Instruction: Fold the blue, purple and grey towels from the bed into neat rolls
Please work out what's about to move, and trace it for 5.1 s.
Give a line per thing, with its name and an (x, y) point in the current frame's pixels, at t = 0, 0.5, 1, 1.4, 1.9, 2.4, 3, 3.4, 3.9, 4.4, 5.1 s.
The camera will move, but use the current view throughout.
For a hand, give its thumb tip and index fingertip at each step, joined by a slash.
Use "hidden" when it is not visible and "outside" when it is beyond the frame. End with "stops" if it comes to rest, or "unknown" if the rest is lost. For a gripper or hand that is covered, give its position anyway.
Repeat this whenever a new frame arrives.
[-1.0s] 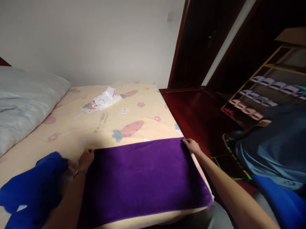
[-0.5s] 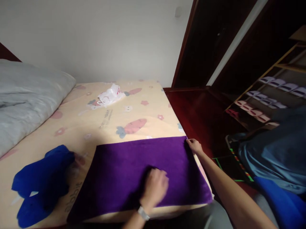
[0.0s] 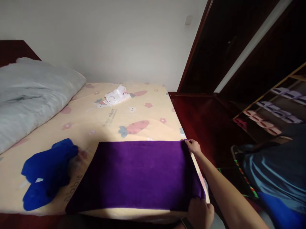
purple towel: (141, 175) (127, 175) (110, 182) (111, 180) (75, 193) outside (148, 164) (148, 163) (146, 166) (145, 174) (147, 175)
left hand: (207, 208)/(213, 209) (121, 201)/(122, 194) (69, 208)/(70, 211) (71, 207)/(70, 211) unknown
right hand: (186, 140)/(185, 141) (142, 134)/(140, 134) (102, 145)/(101, 144) (100, 144)/(100, 143) (145, 143)/(150, 136) outside (168, 134)/(172, 137) (174, 200)/(175, 202) (185, 194)/(186, 200) (182, 196)/(182, 195) (172, 156)/(173, 158)

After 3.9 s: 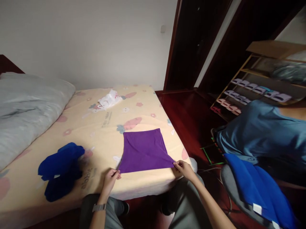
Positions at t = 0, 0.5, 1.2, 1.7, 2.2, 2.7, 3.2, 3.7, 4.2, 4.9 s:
purple towel: (144, 151) (145, 159) stops
left hand: (120, 171)/(118, 176) (121, 179)/(117, 184) (126, 170)/(124, 172) (123, 174)/(122, 175) (123, 177)/(123, 178) (124, 177)/(123, 175) (125, 177)/(123, 174) (125, 181)/(125, 178) (127, 183)/(125, 178) (123, 183)/(122, 185)
right hand: (174, 163)/(176, 168) (173, 167)/(173, 167) (163, 141)/(164, 143) (171, 158)/(173, 161) (174, 163)/(176, 167) (161, 136)/(162, 137) (163, 152)/(168, 155) (168, 150)/(171, 151) (162, 132)/(163, 133) (177, 173)/(177, 171)

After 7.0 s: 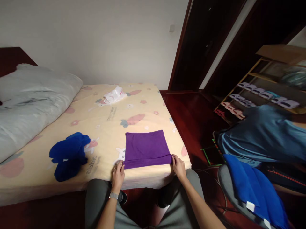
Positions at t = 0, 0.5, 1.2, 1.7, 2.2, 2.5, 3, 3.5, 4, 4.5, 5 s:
purple towel: (146, 149) (147, 148) (147, 149) (147, 148) (147, 152) (146, 148) (146, 148) (146, 147) (146, 147) (146, 146) (145, 142)
left hand: (124, 165)/(123, 160) (142, 170)/(144, 160) (126, 168)/(132, 162) (125, 166)/(129, 161) (123, 169)/(127, 164) (123, 161)/(125, 157) (127, 161)/(126, 155) (125, 159)/(127, 153) (133, 165)/(135, 156) (125, 158)/(128, 154) (126, 148)/(126, 145)
right hand: (173, 156)/(171, 154) (157, 170)/(153, 161) (171, 164)/(165, 157) (173, 162)/(167, 155) (172, 165)/(168, 160) (171, 155)/(168, 154) (170, 155)/(169, 150) (171, 155)/(170, 148) (161, 162)/(159, 153) (169, 156)/(166, 151) (167, 144)/(167, 142)

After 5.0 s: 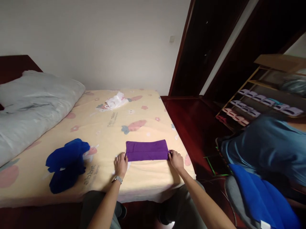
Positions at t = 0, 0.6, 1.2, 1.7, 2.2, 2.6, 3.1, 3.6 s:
left hand: (126, 157)/(126, 153) (132, 162)/(135, 154) (125, 163)/(128, 157) (126, 155)/(126, 150) (127, 157)/(131, 150) (127, 149)/(128, 146) (130, 155)/(133, 148) (129, 153)/(134, 148)
right hand: (170, 152)/(169, 151) (163, 160)/(160, 151) (170, 162)/(167, 156) (169, 154)/(169, 153) (165, 157)/(161, 150) (168, 150)/(166, 147) (162, 154)/(158, 146) (165, 153)/(161, 148)

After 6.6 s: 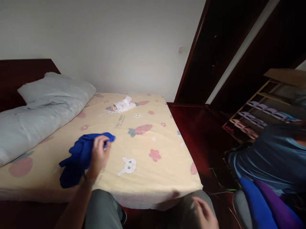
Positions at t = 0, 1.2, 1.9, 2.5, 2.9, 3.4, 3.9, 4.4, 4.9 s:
blue towel: (88, 145) (143, 171) (161, 216) (152, 158) (150, 160) (151, 164) (152, 160) stops
left hand: (110, 144)/(110, 141) (153, 206)/(159, 201) (85, 181)/(86, 178) (115, 142)/(114, 141) (112, 162)/(111, 161) (111, 152)/(110, 154) (116, 138)/(114, 139) (113, 172)/(114, 165) (112, 170)/(108, 164)
right hand: (188, 199)/(186, 196) (161, 196)/(159, 196) (243, 193)/(238, 188) (187, 145)/(188, 145) (188, 160)/(189, 162) (189, 154)/(189, 154) (184, 139)/(185, 141) (180, 172)/(178, 163) (185, 171)/(185, 164)

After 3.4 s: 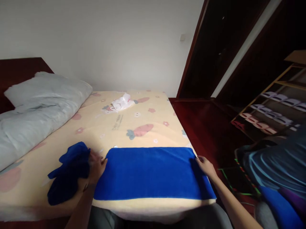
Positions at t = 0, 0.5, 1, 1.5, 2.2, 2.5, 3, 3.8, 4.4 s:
blue towel: (152, 173) (153, 167) (151, 168) (151, 168) (151, 167) (149, 167) (146, 167) (126, 173) (126, 171)
left hand: (106, 160)/(105, 162) (112, 143)/(111, 143) (110, 182)/(111, 173) (108, 181)/(104, 173) (197, 197)/(195, 185) (208, 191)/(205, 185) (184, 185)/(185, 178) (97, 188)/(98, 188) (100, 185)/(100, 190)
right hand: (196, 159)/(196, 158) (189, 141)/(190, 143) (187, 182)/(184, 170) (193, 180)/(192, 170) (204, 180)/(205, 176) (199, 163)/(197, 160) (180, 138)/(177, 138) (113, 147)/(111, 146) (116, 144)/(115, 144)

